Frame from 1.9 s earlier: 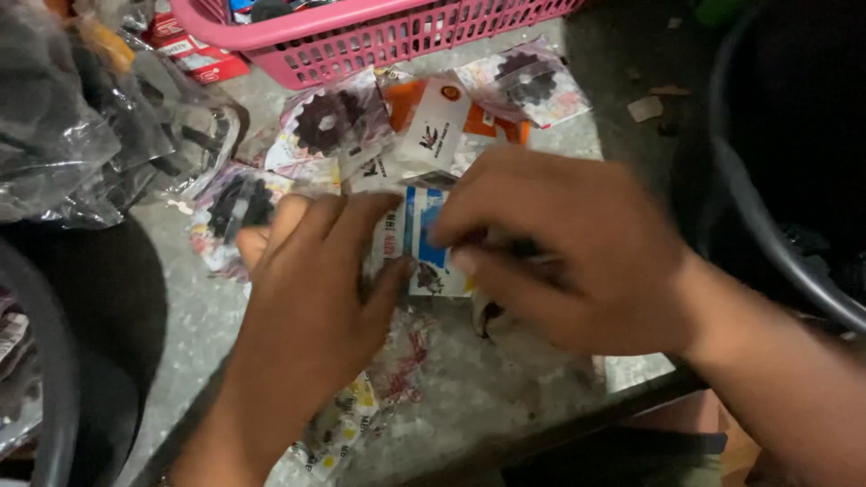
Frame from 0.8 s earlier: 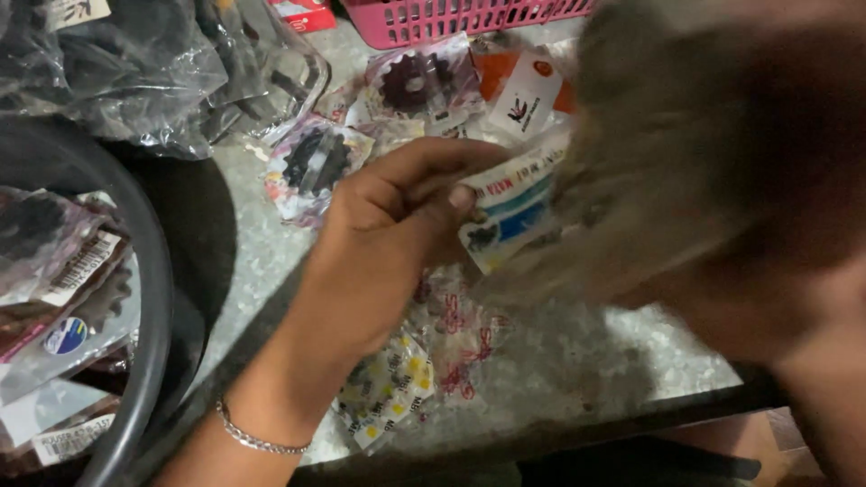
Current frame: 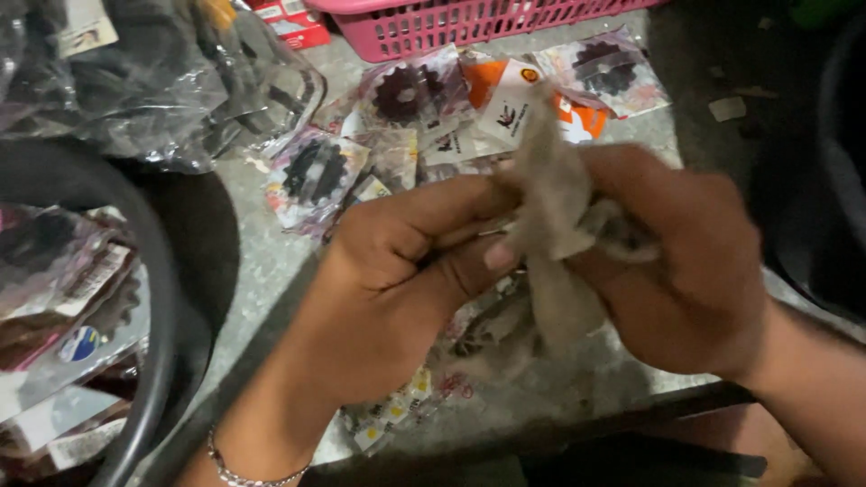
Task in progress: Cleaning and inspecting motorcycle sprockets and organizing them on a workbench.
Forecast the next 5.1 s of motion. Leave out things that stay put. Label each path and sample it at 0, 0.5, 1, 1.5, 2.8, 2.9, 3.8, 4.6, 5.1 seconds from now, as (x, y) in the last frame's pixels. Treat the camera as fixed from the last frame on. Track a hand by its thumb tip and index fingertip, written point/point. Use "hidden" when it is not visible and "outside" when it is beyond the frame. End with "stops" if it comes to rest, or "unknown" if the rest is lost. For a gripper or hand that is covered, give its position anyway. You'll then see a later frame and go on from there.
grey-brown cleaning rag: (555, 243) (637, 135) (568, 239) (549, 157) (553, 227) (554, 227) (670, 306) (579, 389) (571, 357)
blue and white MBI sprocket packet: (521, 230) (528, 256) (514, 246) (510, 287) hidden hidden hidden hidden hidden
blue and white MBI sprocket packet with yellow-dotted back: (392, 399) (392, 399) (392, 399) (392, 399) (385, 387) (385, 389) (574, 324) (559, 322) (547, 320)
left hand: (514, 257)/(546, 200) (474, 223)/(508, 179) (468, 219)/(499, 177) (308, 165)/(314, 133) (386, 322)/(407, 291) (371, 330)/(373, 309) (596, 433)/(584, 384) (582, 390)/(587, 397) (604, 362)/(601, 351)
right hand: (568, 259)/(544, 180) (652, 157)/(664, 46) (590, 241)/(569, 151) (619, 267)/(565, 257) (606, 271)/(546, 213) (610, 276)/(548, 211) (705, 377)/(689, 315) (644, 425)/(596, 393) (641, 263)/(613, 235)

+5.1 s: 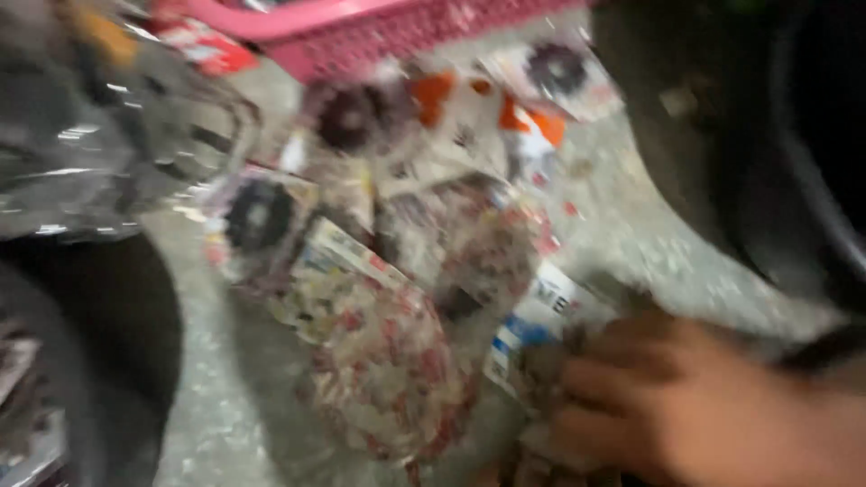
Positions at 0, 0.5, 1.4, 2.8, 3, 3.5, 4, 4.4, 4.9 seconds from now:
grey-brown cleaning rag: (575, 379) (594, 369) (605, 323) (657, 223) stops
blue and white MBI sprocket packet with yellow-dotted back: (544, 338) (554, 340) (576, 364) (587, 330) (577, 330) (621, 359) stops
small crumpled paper label: hidden hidden hidden hidden hidden (670, 465) outside (722, 475) (734, 483)
left hand: (605, 376)/(601, 364) (617, 408)/(601, 382) (651, 472)/(617, 434) (636, 443)/(634, 411) (636, 444)/(634, 421) outside/(678, 447) outside/(724, 479) outside/(702, 470) outside/(703, 469)
right hand: (634, 271)/(604, 247) (627, 342)/(602, 303) (600, 371)/(565, 346) (613, 395)/(561, 369) (587, 390)/(568, 372) (679, 453)/(669, 445) outside (737, 470)/(726, 462) outside/(703, 436)

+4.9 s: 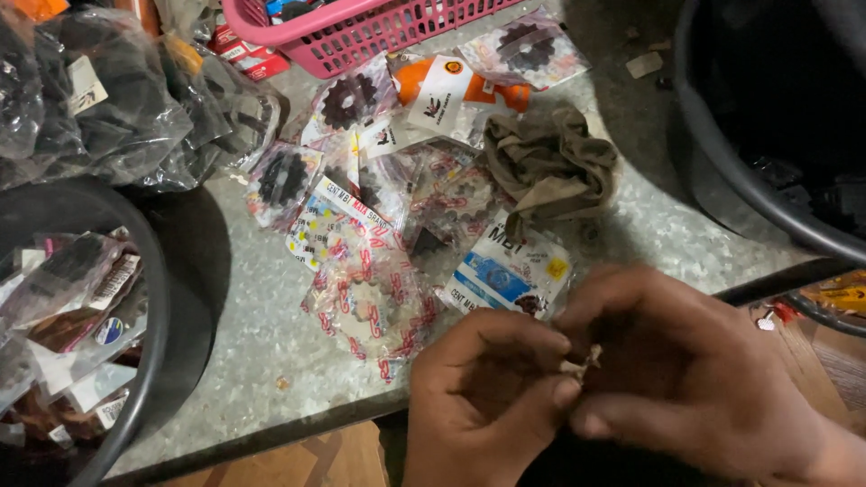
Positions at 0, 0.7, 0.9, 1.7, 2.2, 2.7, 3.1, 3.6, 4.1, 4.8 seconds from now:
blue and white MBI sprocket packet with yellow-dotted back: (507, 273) (507, 273) (507, 273) (507, 273) (507, 273) (507, 273) (507, 273) (498, 270) (489, 267) (515, 281)
small crumpled paper label: (580, 365) (562, 366) (558, 362) (539, 353) (539, 352) (530, 336) (524, 314) hidden hidden hidden
left hand: (565, 393)/(555, 354) (531, 384)/(528, 350) (526, 379)/(523, 349) (507, 368)/(504, 340) (504, 363)/(500, 338) (504, 353)/(504, 327) (505, 332)/(507, 282) (488, 312)/(486, 268) (487, 317)/(486, 281) (513, 335)/(505, 311)
right hand: (580, 428)/(566, 332) (616, 363)/(598, 340) (616, 363)/(593, 346) (604, 345)/(568, 320) (603, 352)/(571, 322) (582, 345)/(583, 329) (559, 317)/(538, 269) (550, 281)/(522, 244) (548, 281)/(521, 254) (551, 271)/(607, 271)

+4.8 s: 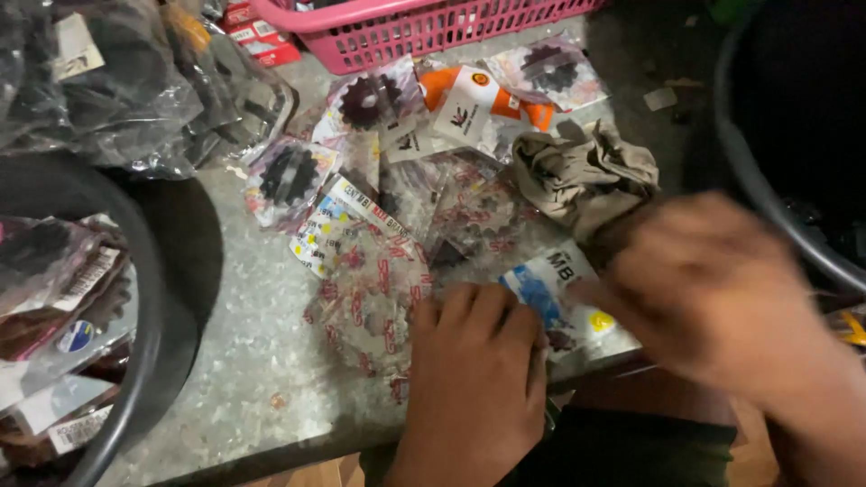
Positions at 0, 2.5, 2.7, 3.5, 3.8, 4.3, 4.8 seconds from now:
grey-brown cleaning rag: (585, 176) (570, 220) (575, 223) (655, 252) (695, 285) (689, 286) (501, 326)
blue and white MBI sprocket packet with yellow-dotted back: (558, 298) hidden hidden outside hidden hidden hidden
clear red-printed sprocket packet: (368, 308) (368, 308) (368, 308) (494, 271) (510, 298) (510, 330) (504, 351)
right hand: (585, 289)/(644, 292) (573, 267)/(584, 192) (576, 271)/(579, 210) (655, 297)/(639, 218) (688, 335)/(693, 251) (678, 317)/(661, 286) (529, 305)/(506, 272)

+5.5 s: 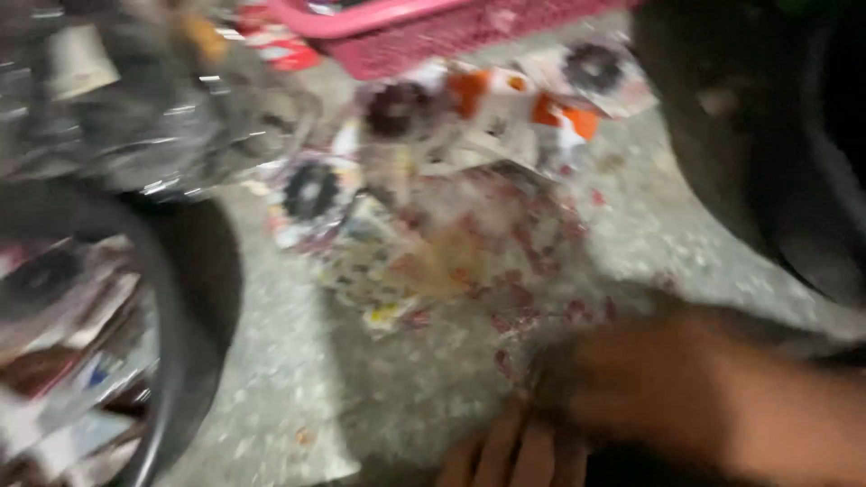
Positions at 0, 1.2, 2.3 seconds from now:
grey-brown cleaning rag: (562, 379) (557, 405) (546, 350)
clear red-printed sprocket packet: (548, 358) (559, 393) (542, 360)
left hand: (561, 408)/(561, 393) (607, 446)/(584, 436) (577, 441)/(564, 400)
right hand: (631, 296)/(596, 278) (590, 455)/(566, 432) (568, 393)/(570, 390)

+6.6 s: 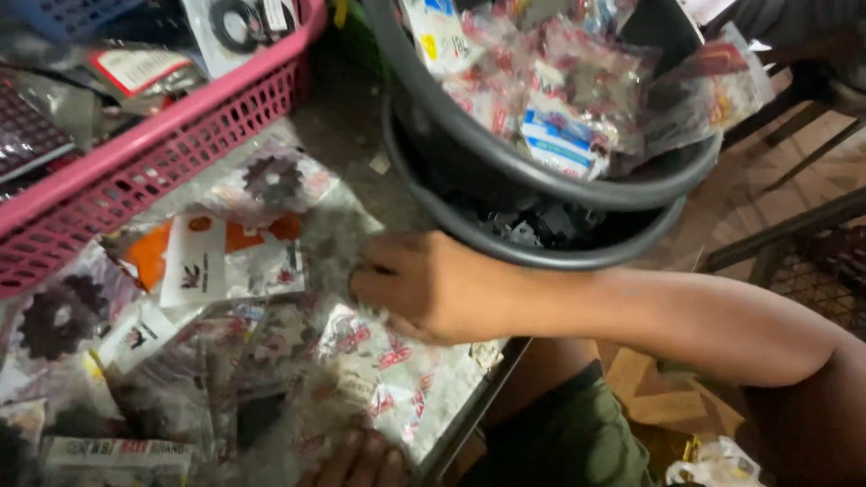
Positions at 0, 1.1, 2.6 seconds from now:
grey-brown cleaning rag: (338, 264) (324, 303) (255, 366)
clear red-printed sprocket packet with yellowish patch: hidden (375, 380) (430, 117)
right hand: (382, 346)/(368, 336) (366, 345)/(331, 336) (369, 311)/(312, 329)

